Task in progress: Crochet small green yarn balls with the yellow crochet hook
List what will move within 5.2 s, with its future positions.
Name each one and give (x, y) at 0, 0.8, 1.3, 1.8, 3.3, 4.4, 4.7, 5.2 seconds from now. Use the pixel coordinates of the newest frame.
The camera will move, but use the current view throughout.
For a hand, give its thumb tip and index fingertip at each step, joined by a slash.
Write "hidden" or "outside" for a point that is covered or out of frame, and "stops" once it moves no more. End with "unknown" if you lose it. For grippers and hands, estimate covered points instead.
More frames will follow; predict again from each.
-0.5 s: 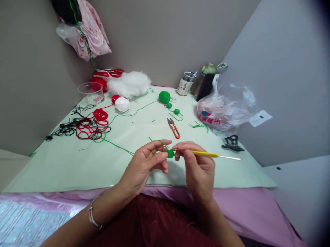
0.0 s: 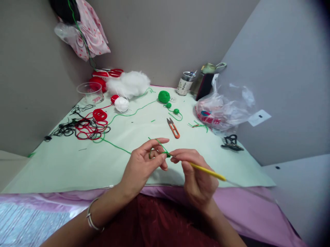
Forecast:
yellow crochet hook: (207, 172) (205, 175) (210, 169) (195, 177) (204, 150) (207, 170) (204, 157) (198, 159)
right hand: (182, 161)/(173, 160) (179, 161)/(170, 161) (184, 158)/(176, 155) (176, 158)/(169, 154) (192, 147)/(183, 148) (181, 158)/(172, 154) (181, 152)/(173, 150) (179, 152)/(172, 152)

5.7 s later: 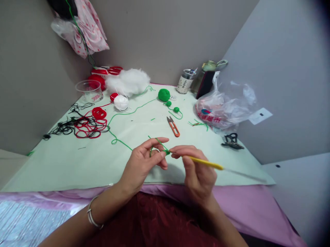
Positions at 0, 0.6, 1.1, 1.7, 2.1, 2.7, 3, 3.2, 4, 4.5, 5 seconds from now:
yellow crochet hook: (206, 163) (201, 159) (199, 157) (201, 170) (205, 173) (190, 183) (210, 162) (203, 158) (201, 148) (187, 176) (204, 150)
right hand: (181, 156)/(173, 154) (177, 152)/(170, 149) (179, 149)/(172, 149) (179, 160)/(170, 159) (179, 161)/(171, 159) (172, 162)/(163, 156) (185, 154)/(176, 153) (182, 150)/(174, 149) (186, 146)/(177, 146) (171, 161)/(164, 154) (190, 148)/(179, 150)

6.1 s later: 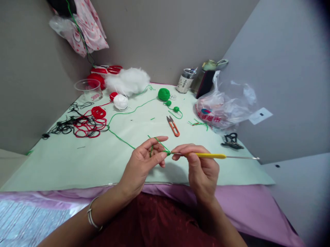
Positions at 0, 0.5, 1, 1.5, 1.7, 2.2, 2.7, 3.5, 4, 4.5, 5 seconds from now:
yellow crochet hook: (208, 156) (185, 186) (200, 165) (203, 153) (202, 147) (183, 182) (194, 173) (206, 156) (207, 156) (211, 155) (203, 147)
left hand: (171, 151)/(168, 138) (174, 154)/(167, 136) (174, 152)/(170, 138) (174, 152)/(174, 141) (172, 152)/(173, 141) (173, 152)/(168, 137) (174, 152)/(171, 139) (170, 152)/(170, 141) (168, 151)/(170, 142) stops
right hand: (189, 152)/(179, 153) (173, 162)/(164, 156) (175, 154)/(167, 151) (182, 148)/(175, 147) (190, 145)/(180, 149) (170, 161)/(163, 154) (174, 156)/(166, 152) (186, 152)/(176, 152) (189, 152)/(180, 151) (188, 150)/(180, 148) (190, 146)/(179, 150)

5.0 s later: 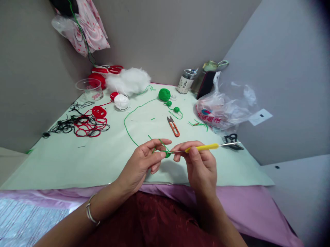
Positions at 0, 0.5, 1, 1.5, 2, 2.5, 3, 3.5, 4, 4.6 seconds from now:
yellow crochet hook: (203, 148) (201, 166) (208, 157) (188, 180) (200, 164) (199, 160) (207, 158) (206, 154) (210, 158) (205, 153)
right hand: (191, 146)/(180, 150) (179, 155)/(170, 151) (189, 152)/(178, 151) (172, 162)/(165, 156) (176, 155)/(168, 153) (178, 152)/(172, 152) (187, 154)/(177, 153) (188, 150)/(177, 151) stops

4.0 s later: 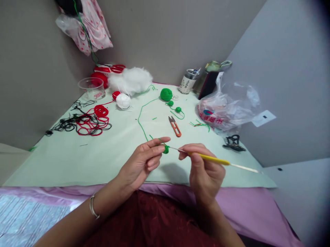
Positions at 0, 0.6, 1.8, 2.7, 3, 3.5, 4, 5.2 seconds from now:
yellow crochet hook: (212, 159) (207, 153) (202, 158) (190, 188) (209, 165) (200, 169) (204, 152) (213, 158)
left hand: (171, 148)/(172, 141) (171, 152)/(172, 144) (173, 151)/(174, 142) (170, 151)/(168, 138) (170, 150)/(172, 140) (171, 150)/(174, 144) (173, 151)/(174, 143) (171, 150)/(170, 148)
right hand: (188, 152)/(180, 149) (190, 151)/(180, 152) (184, 150)/(176, 150) (171, 163)/(164, 157) (185, 155)/(176, 152) (180, 156)/(172, 151) (187, 149)/(178, 149) (193, 150)/(185, 148)

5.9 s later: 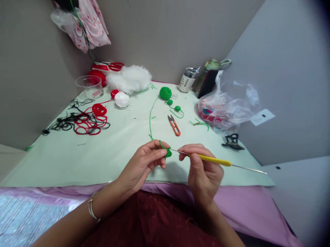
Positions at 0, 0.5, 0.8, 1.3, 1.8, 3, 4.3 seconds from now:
yellow crochet hook: (212, 160) (211, 163) (204, 166) (208, 150) (212, 162) (201, 170) (203, 173)
left hand: (170, 150)/(169, 148) (171, 151)/(170, 149) (176, 152)/(174, 147) (173, 151)/(173, 143) (170, 150)/(170, 141) (171, 148)/(173, 140) (170, 151)/(167, 134)
right hand: (191, 152)/(183, 151) (188, 154)/(181, 152) (181, 156)/(173, 153) (193, 147)/(184, 150) (190, 156)/(181, 157) (179, 156)/(172, 151) (177, 160)/(170, 157)

